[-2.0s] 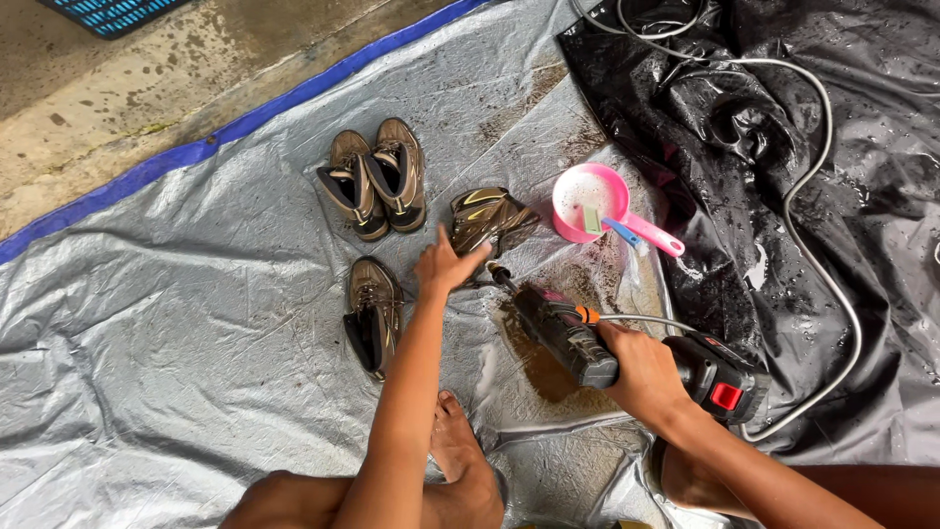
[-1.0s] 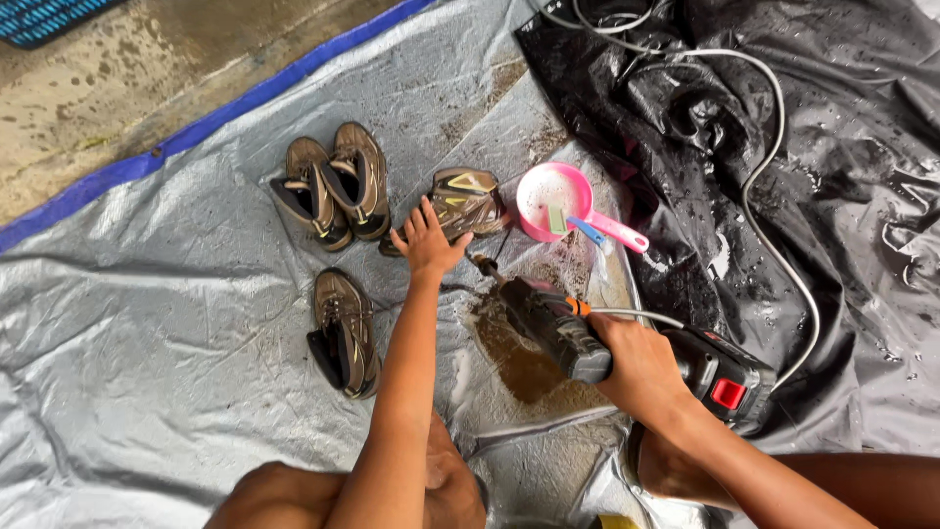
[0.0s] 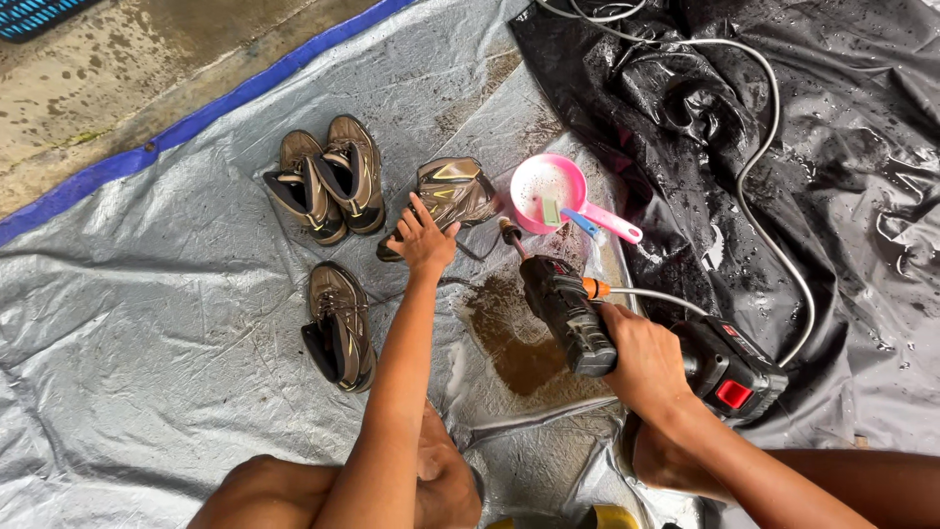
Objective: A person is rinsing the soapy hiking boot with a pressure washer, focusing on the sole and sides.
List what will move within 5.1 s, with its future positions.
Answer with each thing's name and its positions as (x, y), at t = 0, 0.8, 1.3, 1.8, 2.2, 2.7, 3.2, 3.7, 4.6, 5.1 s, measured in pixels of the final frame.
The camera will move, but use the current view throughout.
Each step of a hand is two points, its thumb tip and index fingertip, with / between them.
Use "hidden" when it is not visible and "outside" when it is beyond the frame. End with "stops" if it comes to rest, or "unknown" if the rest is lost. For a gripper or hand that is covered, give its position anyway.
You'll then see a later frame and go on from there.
black cordless pressure washer: (604, 332) (584, 347) (589, 341) (588, 345) (557, 366) (567, 363) (572, 360) (570, 362) (545, 379) (559, 368)
left hand: (457, 223)/(412, 196) (452, 234)/(417, 200) (446, 240)/(420, 200) (445, 243)/(425, 202) (442, 240)/(441, 217) (434, 246)/(438, 217) stops
right hand: (615, 365)/(601, 320) (596, 374)/(581, 338) (605, 371)/(588, 332) (604, 376)/(587, 338) (564, 397)/(556, 371) (568, 386)/(567, 363) (570, 380)/(569, 359) (568, 382)/(569, 364) (546, 401)/(545, 385) (557, 385)/(559, 371)

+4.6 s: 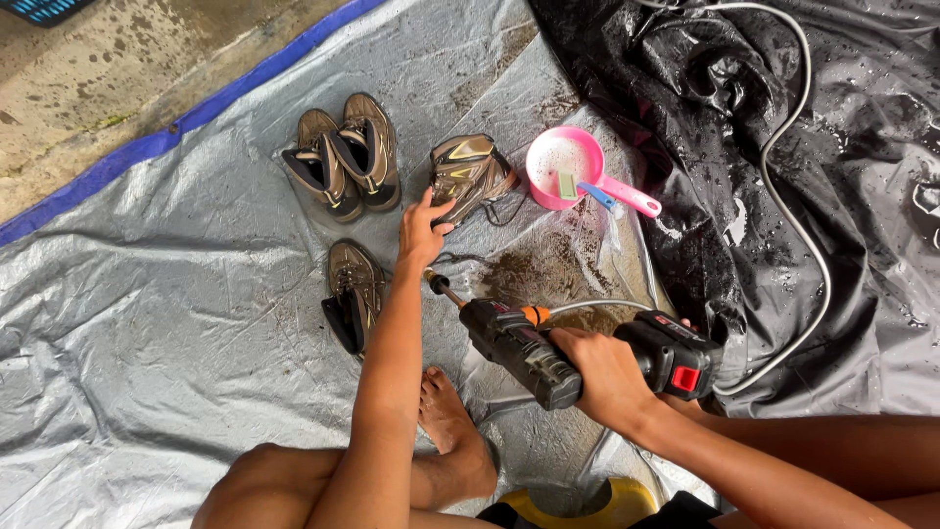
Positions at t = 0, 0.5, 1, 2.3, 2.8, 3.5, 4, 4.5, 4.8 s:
black cordless pressure washer: (561, 353) (575, 341) (583, 329) (574, 335) (565, 343) (584, 332) (609, 310) (576, 336) (575, 338)
right hand: (562, 374)/(560, 359) (573, 358)/(574, 344) (582, 352)/(583, 330) (569, 353)/(570, 338) (558, 360)/(562, 349) (582, 356)/(584, 331) (615, 334)/(607, 301) (585, 354)/(575, 335) (569, 362)/(569, 339)

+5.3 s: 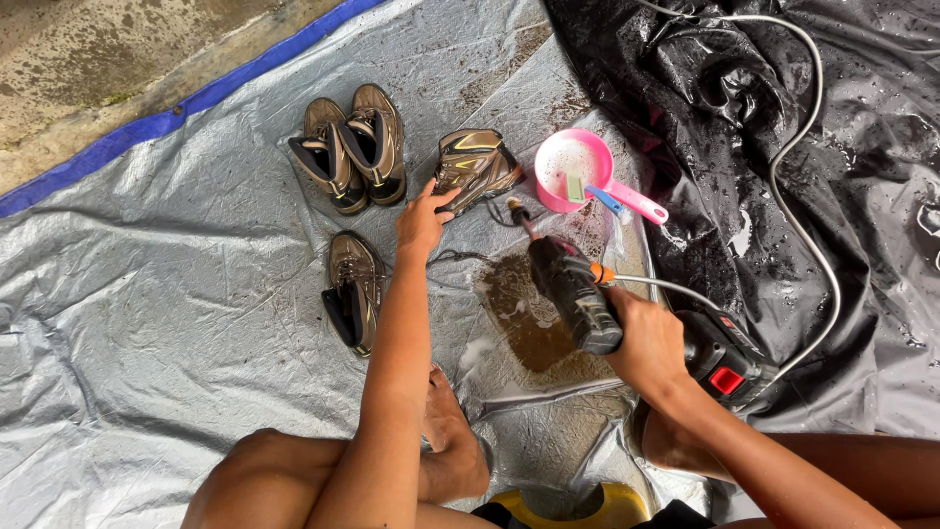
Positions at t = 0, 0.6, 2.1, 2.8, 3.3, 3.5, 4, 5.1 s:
black cordless pressure washer: (605, 314) (584, 334) (575, 337) (588, 330) (599, 322) (617, 307) (567, 352) (587, 339)
right hand: (615, 338)/(607, 308) (583, 357)/(583, 333) (574, 364)/(572, 336) (588, 355)/(581, 318) (606, 352)/(597, 311) (625, 339)/(616, 295) (571, 371)/(568, 363) (589, 367)/(582, 336)

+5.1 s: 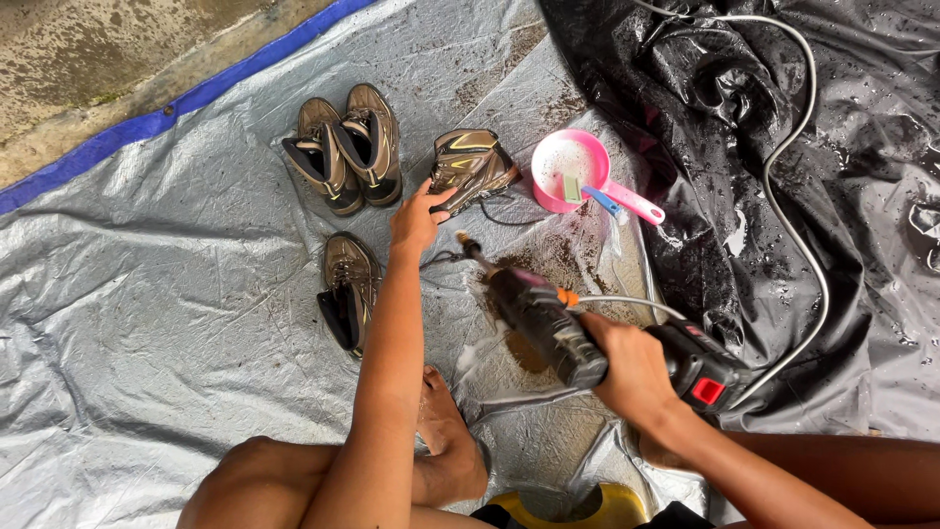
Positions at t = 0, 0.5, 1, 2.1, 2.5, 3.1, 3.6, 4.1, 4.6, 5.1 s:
black cordless pressure washer: (585, 339) (593, 329) (585, 331) (597, 323) (569, 343) (610, 315) (580, 338) (597, 324) (562, 335) (625, 310)
right hand: (586, 367)/(579, 337) (601, 358)/(592, 323) (584, 355)/(582, 324) (608, 354)/(599, 312) (569, 372)/(565, 344) (620, 346)/(612, 302) (583, 366)/(574, 325) (611, 357)/(598, 309) (574, 364)/(559, 328) (629, 336)/(618, 314)

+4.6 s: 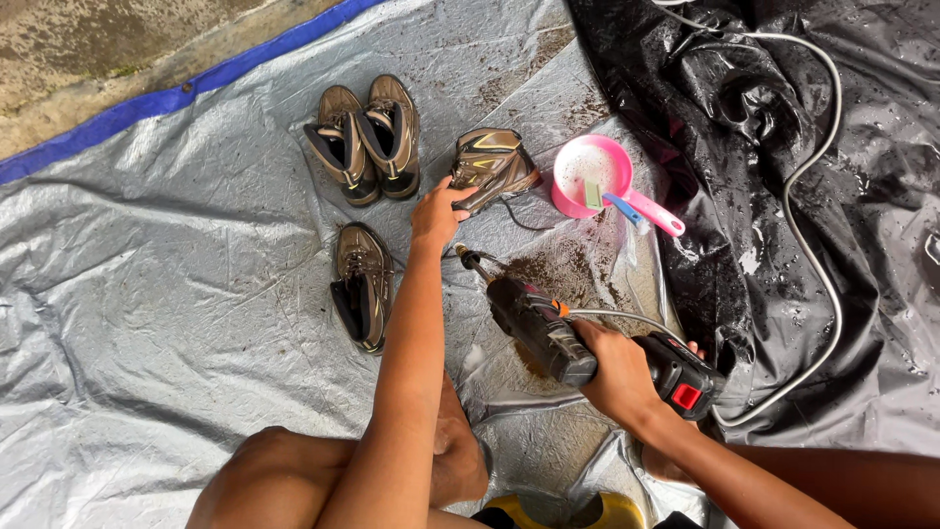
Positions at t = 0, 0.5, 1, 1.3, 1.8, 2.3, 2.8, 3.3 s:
black cordless pressure washer: (574, 341) (637, 320) (649, 306) (652, 302) (650, 296) (644, 298) stops
right hand: (586, 371)/(571, 334) (640, 347)/(630, 324) (659, 324)/(652, 311) (667, 314)/(659, 307) (670, 308)/(657, 297) (651, 362)/(646, 302) (612, 327)/(642, 298) (606, 325)/(638, 300)

